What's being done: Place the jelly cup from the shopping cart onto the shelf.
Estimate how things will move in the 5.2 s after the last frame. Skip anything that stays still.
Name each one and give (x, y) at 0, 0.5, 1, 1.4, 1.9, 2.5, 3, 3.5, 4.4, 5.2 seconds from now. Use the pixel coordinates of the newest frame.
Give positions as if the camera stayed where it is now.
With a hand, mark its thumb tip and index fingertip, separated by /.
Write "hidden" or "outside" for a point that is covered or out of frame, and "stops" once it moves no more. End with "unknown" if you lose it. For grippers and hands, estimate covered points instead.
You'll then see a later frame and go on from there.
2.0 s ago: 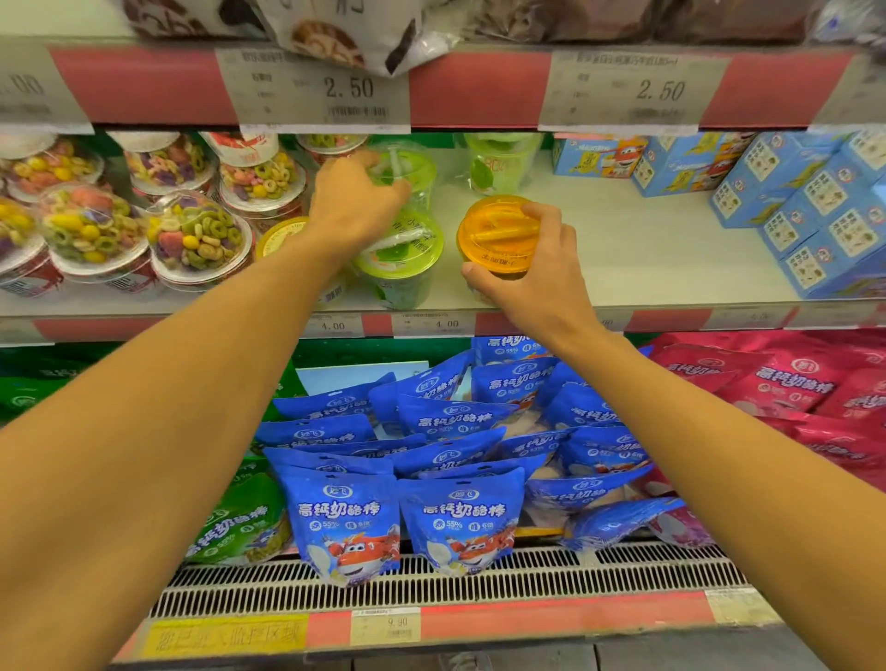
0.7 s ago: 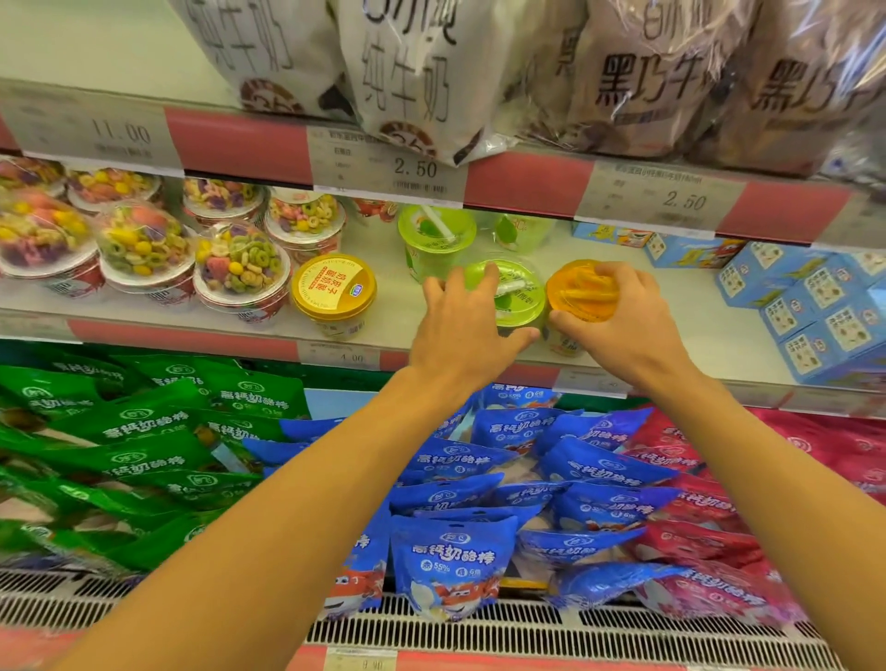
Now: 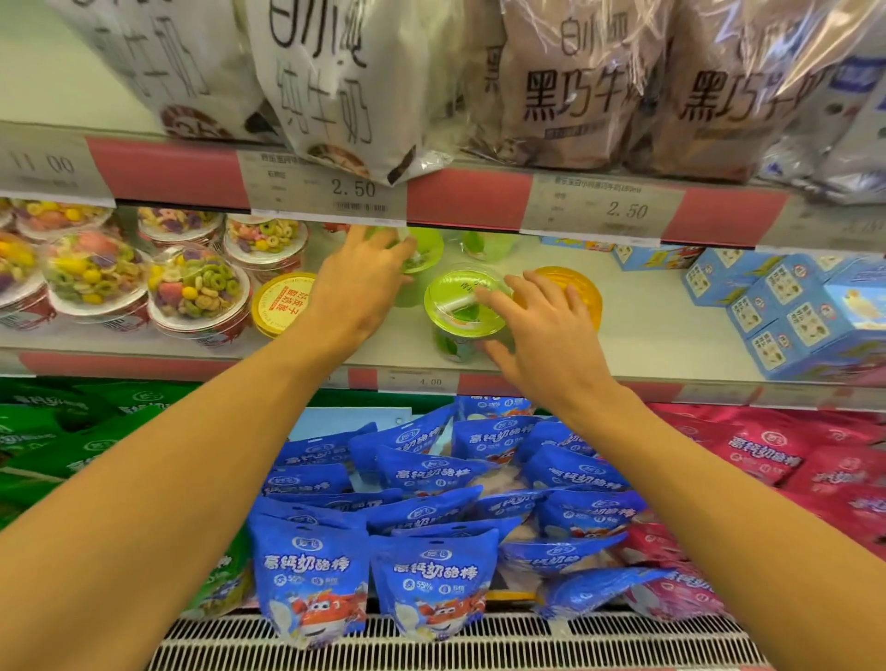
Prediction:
green-lidded jelly cup: (467, 310) (485, 317) (486, 309) (480, 308) (466, 309) (449, 322) stops
green-lidded jelly cup: (418, 256) (415, 290) (414, 298) (418, 303) (411, 299) (400, 315) stops
left hand: (405, 282)/(404, 245) (409, 331)/(406, 285) (408, 341)/(403, 298) (413, 342)/(402, 302) (418, 329)/(403, 288) outside outside outside outside outside
right hand: (487, 347)/(481, 296) (489, 357)/(502, 295) (480, 338)/(493, 277) (501, 339)/(482, 288) (463, 341)/(466, 282) (11, 588)/(50, 516) outside outside outside outside

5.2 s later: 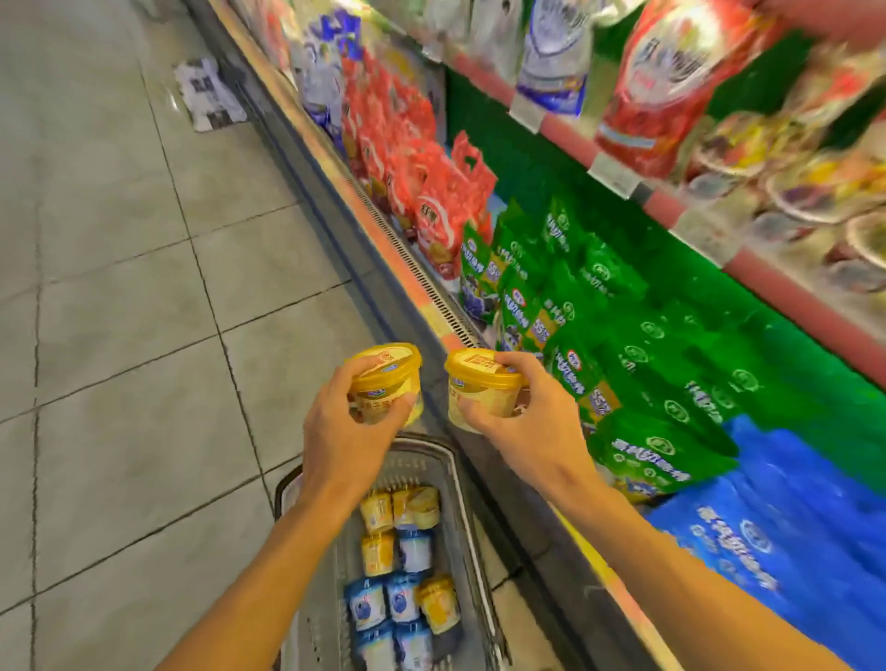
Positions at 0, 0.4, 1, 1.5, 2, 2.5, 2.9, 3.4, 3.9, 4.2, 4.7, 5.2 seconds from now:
short yellow jelly cup: (386, 383) (800, 254) outside outside outside outside outside outside outside outside outside outside
short yellow jelly cup: (483, 387) outside outside outside outside outside outside outside stops
left hand: (411, 399)/(382, 362) (805, 315)/(757, 226) outside outside outside outside outside outside outside outside outside (755, 310)/(718, 284)
right hand: (463, 407)/(487, 361) outside outside outside outside outside outside outside outside outside outside outside

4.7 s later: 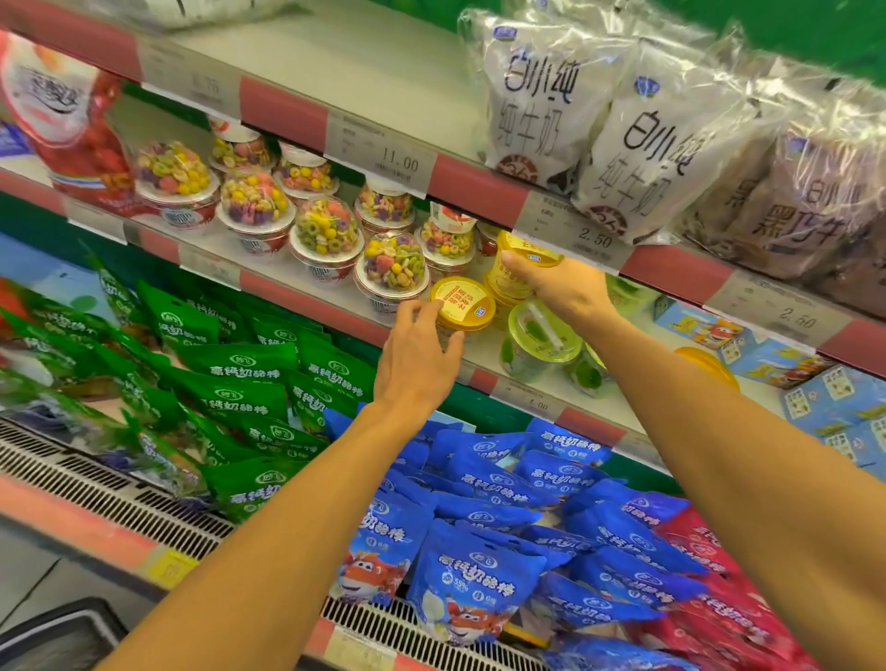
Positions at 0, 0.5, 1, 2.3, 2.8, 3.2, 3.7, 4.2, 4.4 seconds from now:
left hand: (461, 327)/(441, 298) (70, 389)/(67, 357) outside outside outside outside outside unknown
right hand: (503, 247)/(525, 278) (244, 370)/(274, 332) outside outside outside outside outside unknown

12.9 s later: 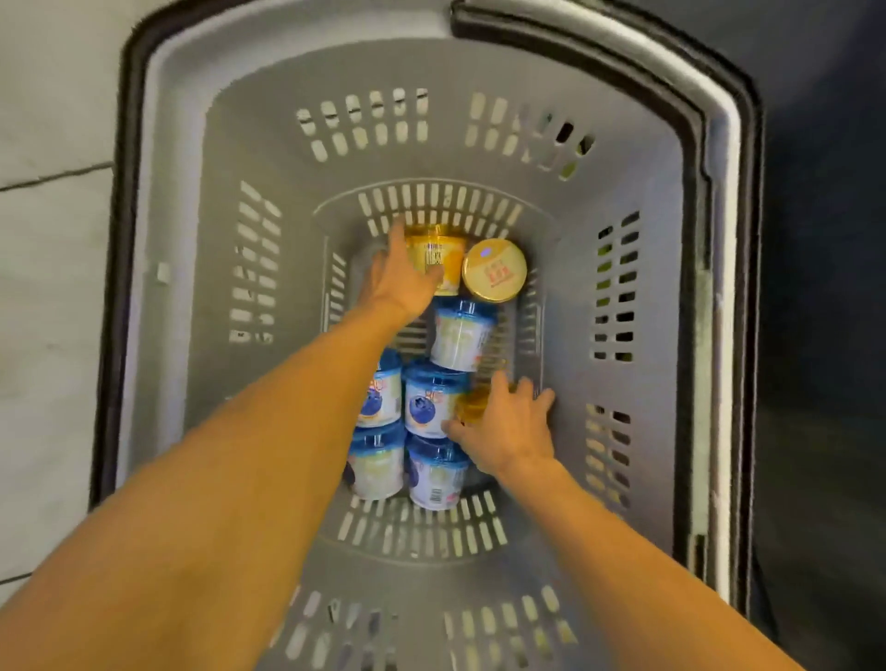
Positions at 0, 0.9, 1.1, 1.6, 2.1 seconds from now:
orange-lidded jelly cup: (436, 259) (378, 251) (353, 176) hidden hidden
orange-lidded jelly cup: (475, 411) (494, 384) (595, 332) hidden hidden
left hand: (446, 267)/(400, 217) (414, 264)/(343, 203) (417, 207)/(285, 77) unknown
right hand: (448, 417)/(495, 379) (462, 398)/(503, 333) (535, 341)/(594, 245) unknown

